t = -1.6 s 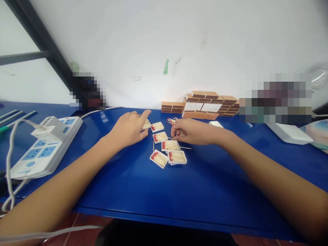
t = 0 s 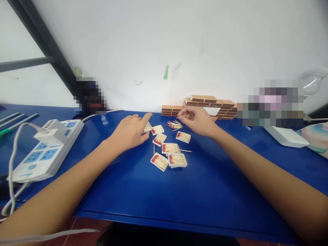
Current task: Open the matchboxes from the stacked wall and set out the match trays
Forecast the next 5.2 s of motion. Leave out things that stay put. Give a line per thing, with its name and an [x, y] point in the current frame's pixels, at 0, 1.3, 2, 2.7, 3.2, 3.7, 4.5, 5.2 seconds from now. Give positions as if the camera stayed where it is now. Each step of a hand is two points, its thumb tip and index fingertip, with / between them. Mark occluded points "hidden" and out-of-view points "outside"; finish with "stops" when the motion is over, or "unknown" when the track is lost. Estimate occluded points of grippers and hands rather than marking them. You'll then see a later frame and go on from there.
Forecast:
white tray of red-tipped matches: [148, 127] [148, 127] [148, 127] [148, 127] [148, 127] [148, 127] [145, 136] [142, 145]
loose matchstick: [186, 151] [186, 151] [176, 126] [172, 127] hidden hidden hidden hidden
left hand: [147, 130]/[150, 116] [147, 131]/[150, 116] [147, 131]/[150, 115] [148, 131]/[150, 116] [147, 131]/[150, 116] [146, 130]/[149, 115] [148, 140]/[143, 134] [147, 129]/[143, 131]
right hand: [178, 118]/[179, 119] [183, 142]/[185, 141] [171, 128]/[165, 125] [174, 133]/[177, 134] [174, 148]/[178, 149] [158, 152]/[155, 155] [165, 154]/[158, 156] [156, 145]/[157, 151]

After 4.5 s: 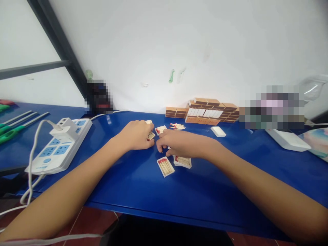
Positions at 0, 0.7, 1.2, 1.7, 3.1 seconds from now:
brown matchbox: [171, 109] [171, 109] [171, 109] [171, 108] [192, 138]
white tray of red-tipped matches: [151, 135] [148, 144] [148, 143] [148, 145] hidden
left hand: [154, 139]/[149, 134] [153, 129]/[149, 131] [153, 127]/[151, 129] [154, 130]/[151, 131] [182, 148]/[182, 125]
right hand: [170, 153]/[163, 155] [162, 144]/[163, 150] [179, 114]/[180, 116] [171, 115]/[171, 108] [184, 148]/[185, 133]

